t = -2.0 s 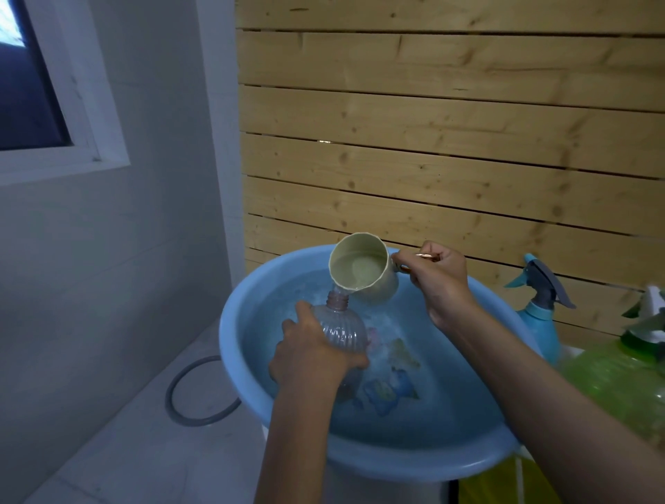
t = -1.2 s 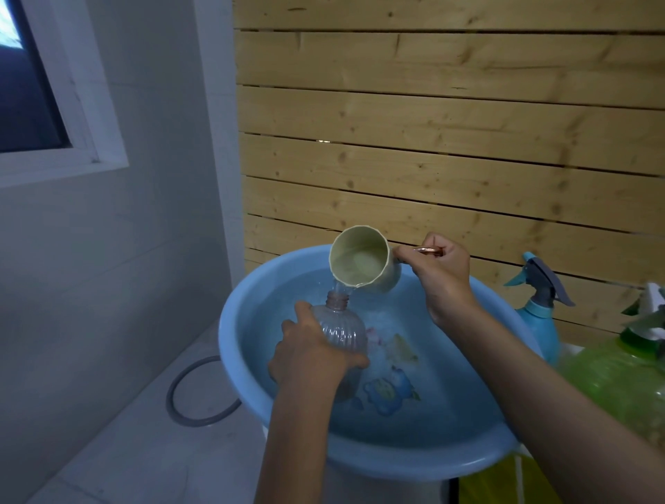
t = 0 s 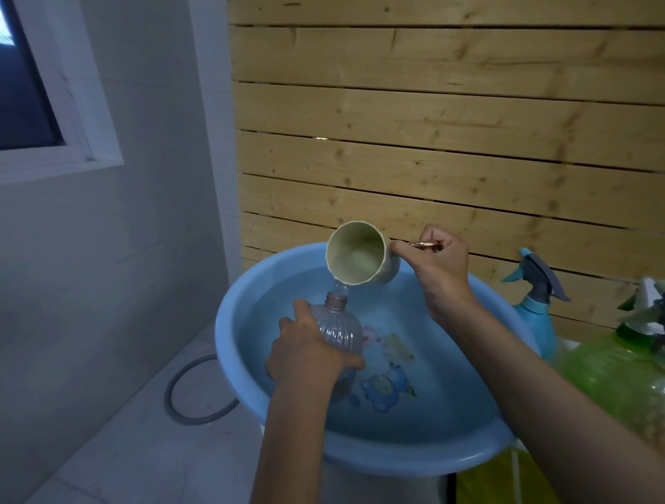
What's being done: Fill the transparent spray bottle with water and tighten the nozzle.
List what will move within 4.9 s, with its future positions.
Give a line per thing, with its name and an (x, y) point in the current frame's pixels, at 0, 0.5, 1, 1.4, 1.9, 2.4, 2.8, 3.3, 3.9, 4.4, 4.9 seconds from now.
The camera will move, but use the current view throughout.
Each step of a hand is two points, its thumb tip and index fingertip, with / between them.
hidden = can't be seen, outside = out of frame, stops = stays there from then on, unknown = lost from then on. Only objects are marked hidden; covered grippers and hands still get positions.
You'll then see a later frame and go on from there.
cream mug with gold ring handle: (363, 254) (361, 253) (362, 250) (362, 249) (360, 239) (358, 230) (354, 227) (379, 287) (405, 317) (391, 303) (396, 272)
transparent ribbed bottle: (336, 338) (337, 336) (339, 335) (340, 336) (338, 332) (336, 330) (340, 329) (346, 321) (359, 322) (339, 324) (338, 329)
left hand: (365, 359)/(316, 308) (367, 359)/(318, 306) (367, 359)/(320, 303) (370, 360)/(322, 304) (365, 352)/(316, 296) (366, 346)/(317, 294) (377, 342)/(321, 307) (373, 347)/(325, 297) (396, 342)/(345, 288) (370, 350)/(326, 290) (365, 357)/(323, 302)
right hand: (391, 244)/(424, 253) (390, 244)/(423, 252) (391, 244)/(424, 253) (389, 239)/(423, 253) (393, 231)/(421, 252) (386, 231)/(416, 249) (381, 229)/(408, 257) (393, 265)/(403, 266) (390, 288)/(412, 292) (409, 274)/(430, 275) (428, 243)/(450, 247)

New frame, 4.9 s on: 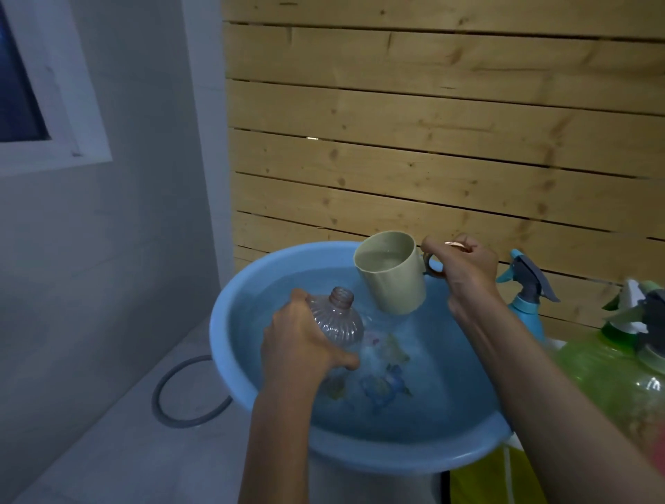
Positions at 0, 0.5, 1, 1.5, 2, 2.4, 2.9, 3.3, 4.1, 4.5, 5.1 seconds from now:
cream mug with gold ring handle: (392, 272) (385, 272) (383, 271) (383, 271) (384, 274) (384, 275) (387, 274) (388, 275) (405, 305) (400, 323) (392, 336)
transparent ribbed bottle: (335, 329) (335, 337) (337, 339) (339, 339) (339, 340) (340, 340) (340, 340) (340, 342) (334, 320) (332, 316) (329, 313)
left hand: (361, 357)/(319, 302) (359, 367)/(318, 312) (359, 368)/(319, 313) (361, 367)/(320, 309) (360, 369)/(320, 310) (362, 371)/(320, 309) (361, 371)/(321, 311) (363, 373)/(322, 313) (372, 334)/(318, 280) (369, 329)/(316, 276) (368, 323)/(312, 275)
right hand: (423, 244)/(444, 249) (415, 242)/(443, 248) (413, 241)/(440, 247) (412, 242)/(440, 246) (409, 246)/(439, 248) (409, 247)/(438, 248) (408, 247)/(438, 247) (408, 246)/(439, 247) (415, 267)/(438, 269) (390, 283)/(415, 287) (374, 311)/(397, 302)

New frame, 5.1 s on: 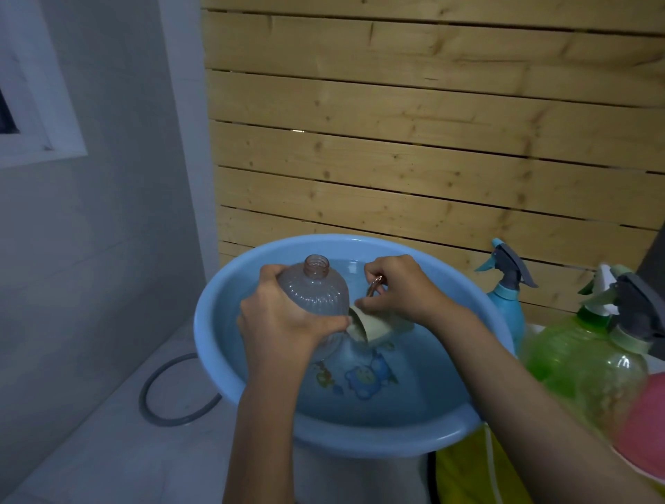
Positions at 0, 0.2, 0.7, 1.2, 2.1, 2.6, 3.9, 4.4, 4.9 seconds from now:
cream mug with gold ring handle: (376, 324) (382, 332) (395, 316) stops
transparent ribbed bottle: (315, 304) (313, 305) (317, 301) (322, 288) (326, 277) (319, 280) (370, 301) (429, 300) (498, 323)
left hand: (354, 313)/(298, 267) (355, 314)/(296, 266) (357, 306)/(299, 260) (365, 291)/(303, 247) (371, 292)/(316, 245) (366, 292)/(304, 243) (416, 315)/(359, 256) (485, 318)/(416, 250) (567, 350)/(485, 265)
right hand: (361, 302)/(383, 292) (354, 317)/(381, 306) (362, 294)/(341, 263) (335, 349)/(315, 266) (335, 336)/(316, 264) (363, 350)/(346, 308) outside outside outside/(594, 485)

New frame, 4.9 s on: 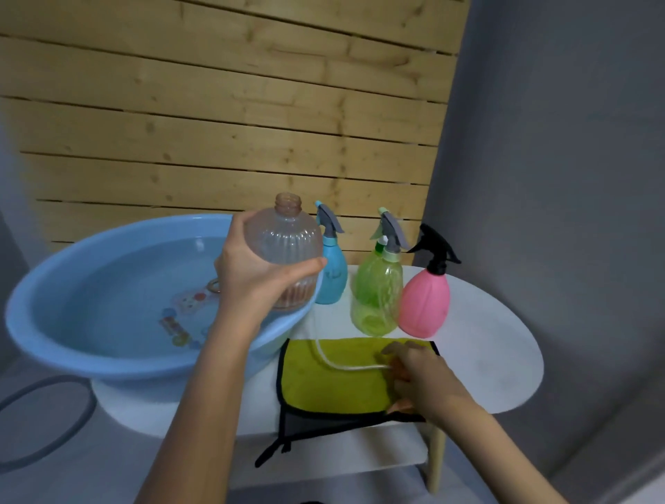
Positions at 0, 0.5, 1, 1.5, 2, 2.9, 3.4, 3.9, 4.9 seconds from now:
transparent ribbed bottle: (285, 251) (284, 258) (242, 259) (178, 257) (153, 265) (154, 276) (157, 277) (163, 275) (156, 276)
orange spray nozzle with tube: (400, 387) (368, 316) (318, 293) (254, 227) (230, 168) (272, 185) (249, 173) (187, 195) (155, 200)
left hand: (325, 259)/(272, 213) (326, 264)/(273, 217) (283, 261)/(229, 223) (226, 260)/(165, 224) (201, 269)/(135, 235) (200, 272)/(135, 242) (202, 276)/(141, 244) (203, 277)/(147, 244) (196, 275)/(144, 245)
right hand: (403, 376)/(380, 350) (371, 311)/(363, 278) (317, 263)/(327, 249) (267, 235)/(244, 211) (205, 179)/(200, 170) (263, 176)/(263, 155) (232, 180)/(224, 150) (179, 190)/(154, 188) (149, 228)/(137, 216)

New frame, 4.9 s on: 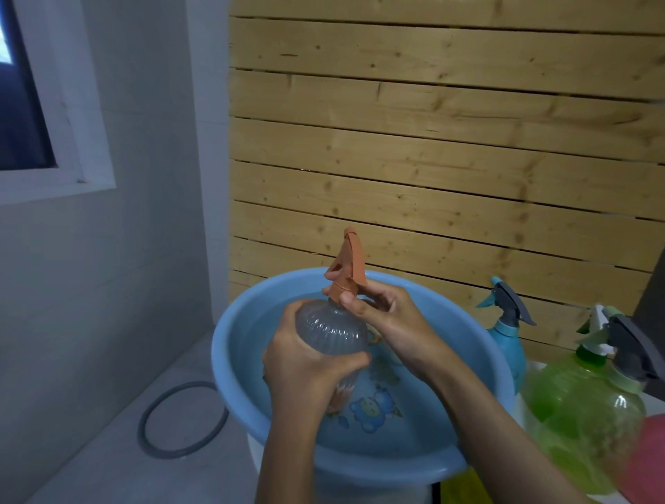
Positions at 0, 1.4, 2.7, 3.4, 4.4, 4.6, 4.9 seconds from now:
transparent ribbed bottle: (332, 344) (331, 339) (326, 339) (308, 330) stops
left hand: (369, 351)/(328, 309) (370, 347)/(326, 300) (370, 346)/(324, 300) (346, 326)/(308, 296) (345, 333)/(312, 297) (340, 326)/(308, 294) (338, 329)/(308, 296)
right hand: (340, 295)/(327, 279) (355, 285)/(328, 269) (332, 294)/(323, 293) (301, 288)/(329, 289) (304, 284)/(331, 281) (308, 285)/(310, 287) (308, 283)/(311, 292)

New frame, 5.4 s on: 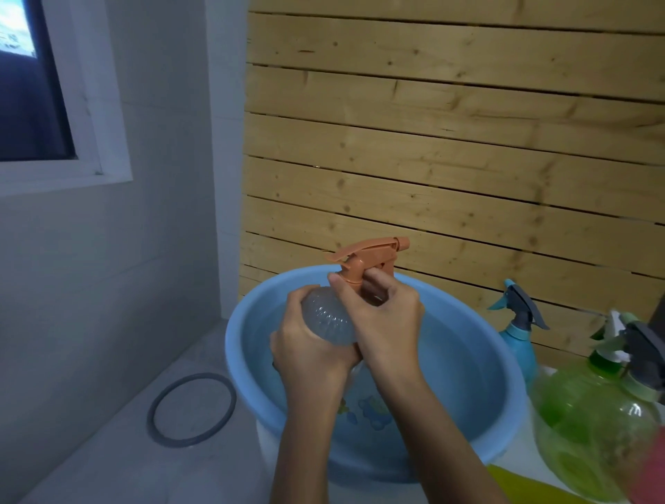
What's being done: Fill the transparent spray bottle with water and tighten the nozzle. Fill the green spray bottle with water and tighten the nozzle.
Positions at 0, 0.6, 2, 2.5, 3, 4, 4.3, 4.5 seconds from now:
transparent ribbed bottle: (330, 322) (438, 317) (590, 450) (551, 435) stops
orange spray nozzle with tube: (368, 258) (472, 231) (596, 369) (562, 361) stops
small green spray bottle with white nozzle: (587, 383) (587, 383) (587, 383) (587, 383) (587, 383) (589, 337) (556, 250) (491, 247)
left hand: (361, 328)/(327, 289) (440, 323)/(398, 284) (505, 349)/(500, 331) (473, 337)/(483, 319) (488, 348)/(493, 319) (472, 333)/(482, 303) (486, 338)/(486, 295) (491, 341)/(448, 270)
right hand: (329, 273)/(335, 281) (431, 243)/(430, 247) (552, 385)/(548, 376) (536, 383)/(539, 387) (588, 288)/(582, 282) (604, 284)/(620, 289) (585, 214)/(561, 206) (521, 214)/(496, 210)

